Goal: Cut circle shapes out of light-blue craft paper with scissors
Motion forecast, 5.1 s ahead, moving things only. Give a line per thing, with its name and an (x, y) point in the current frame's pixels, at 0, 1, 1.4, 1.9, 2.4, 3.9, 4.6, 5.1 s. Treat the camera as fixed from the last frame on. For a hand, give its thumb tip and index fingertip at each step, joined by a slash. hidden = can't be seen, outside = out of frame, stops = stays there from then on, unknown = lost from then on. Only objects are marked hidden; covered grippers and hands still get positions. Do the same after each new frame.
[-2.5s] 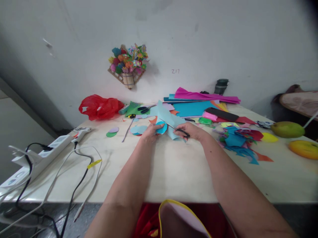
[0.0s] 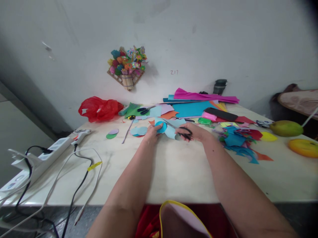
black-handled scissors: (179, 130) (176, 124) (175, 127) (172, 126) (174, 127) (175, 128) (182, 130) (183, 133)
bright blue paper circle: (161, 127) (165, 131) (164, 132) (165, 132) (167, 132) (164, 131) (162, 129) (161, 130)
light-blue craft paper sheet: (171, 128) (174, 140) (174, 140) (176, 140) (177, 141) (176, 135) stops
left hand: (165, 123)/(161, 125) (170, 130)/(166, 131) (170, 130)/(166, 131) (171, 131)/(167, 132) (174, 131)/(170, 130) (169, 128)/(165, 130) (167, 127)/(162, 129) (168, 127)/(162, 129)
right hand: (174, 133)/(178, 135) (169, 130)/(173, 125) (169, 132)/(172, 128) (170, 133)/(170, 126) (170, 133)/(170, 126) (168, 131)/(172, 128) (178, 132)/(181, 136) (178, 133)/(182, 139)

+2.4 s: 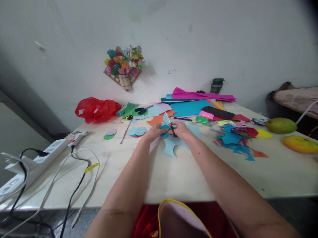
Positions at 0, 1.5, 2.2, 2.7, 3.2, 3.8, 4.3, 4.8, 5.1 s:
black-handled scissors: (171, 126) (172, 127) (180, 130) (181, 132) stops
bright blue paper circle: (164, 132) (162, 131) (159, 129) (159, 129) (159, 130) stops
light-blue craft paper sheet: (175, 140) (174, 134) (173, 131) (173, 134) (174, 133) (172, 136) stops
left hand: (171, 130)/(168, 130) (167, 128)/(163, 130) (165, 126)/(160, 129) (165, 126)/(160, 129) (166, 126)/(162, 127) (162, 132)/(160, 130) (157, 132)/(158, 132) unknown
right hand: (168, 133)/(168, 126) (166, 130)/(169, 127) (175, 131)/(178, 135) (175, 132)/(180, 138) (174, 133)/(179, 139) (171, 134)/(178, 141) (170, 134)/(178, 141) (172, 133)/(178, 140) (173, 132)/(179, 139)

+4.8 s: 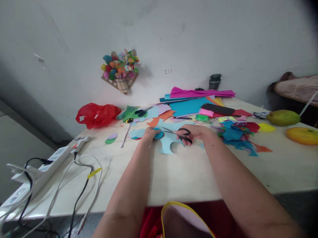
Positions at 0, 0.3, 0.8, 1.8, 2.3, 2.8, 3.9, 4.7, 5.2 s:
black-handled scissors: (178, 134) (178, 133) (178, 133) (179, 131) (176, 132) (173, 131) stops
light-blue craft paper sheet: (172, 135) (172, 135) (171, 133) (170, 132) (169, 130) (169, 128) stops
right hand: (171, 133)/(178, 140) (172, 133)/(179, 139) (171, 132)/(179, 139) (172, 128)/(177, 136) (170, 131)/(175, 137) (168, 132)/(173, 135) stops

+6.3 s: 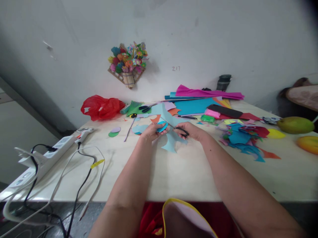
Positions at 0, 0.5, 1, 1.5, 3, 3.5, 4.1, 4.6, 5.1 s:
light-blue craft paper sheet: (171, 126) (171, 126) (171, 127) (171, 127) (172, 130) (172, 133) (172, 134) (174, 137) (176, 136)

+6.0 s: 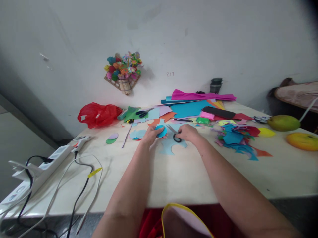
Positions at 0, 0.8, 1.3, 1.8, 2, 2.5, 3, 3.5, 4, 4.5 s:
black-handled scissors: (175, 134) (174, 136) (175, 135) (175, 135) (174, 136) (175, 134) (175, 134) (175, 133) (178, 121) (176, 121)
bright blue paper circle: (161, 131) (165, 134) (165, 125) (164, 124) (164, 124) (162, 126) (162, 128) (161, 127) (166, 129) (169, 132)
left hand: (166, 127)/(163, 131) (169, 129)/(165, 131) (159, 117)/(166, 125) (168, 124)/(166, 126) (168, 124)/(165, 126) (166, 125)/(164, 126) (165, 126)/(164, 126) (165, 126)/(163, 126) (170, 129)/(168, 129) (174, 133)/(172, 131)
right hand: (176, 136)/(179, 136) (168, 135)/(172, 136) (167, 127)/(172, 130) (167, 128)/(172, 131) (166, 128)/(170, 131) (176, 130)/(175, 130) (180, 136)/(178, 133) (180, 134)/(176, 131) (171, 123)/(175, 121) (170, 128)/(173, 121)

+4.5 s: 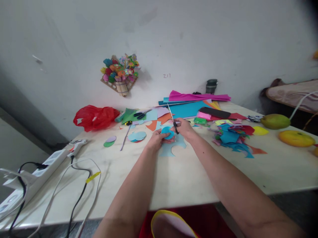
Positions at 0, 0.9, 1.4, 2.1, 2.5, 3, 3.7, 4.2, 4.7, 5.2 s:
black-handled scissors: (174, 122) (174, 122) (174, 124) (168, 132) stops
bright blue paper circle: (167, 133) (166, 132) (164, 131) (156, 127) stops
left hand: (173, 133)/(171, 132) (169, 129)/(169, 131) (166, 127)/(165, 130) (157, 123)/(156, 125) (157, 124)/(156, 126) stops
right hand: (169, 129)/(172, 122) (167, 128)/(171, 122) (166, 125)/(170, 123) (160, 131)/(166, 135) (158, 132)/(164, 135) (158, 132)/(165, 136) (158, 133)/(165, 136) (160, 134)/(165, 136) stops

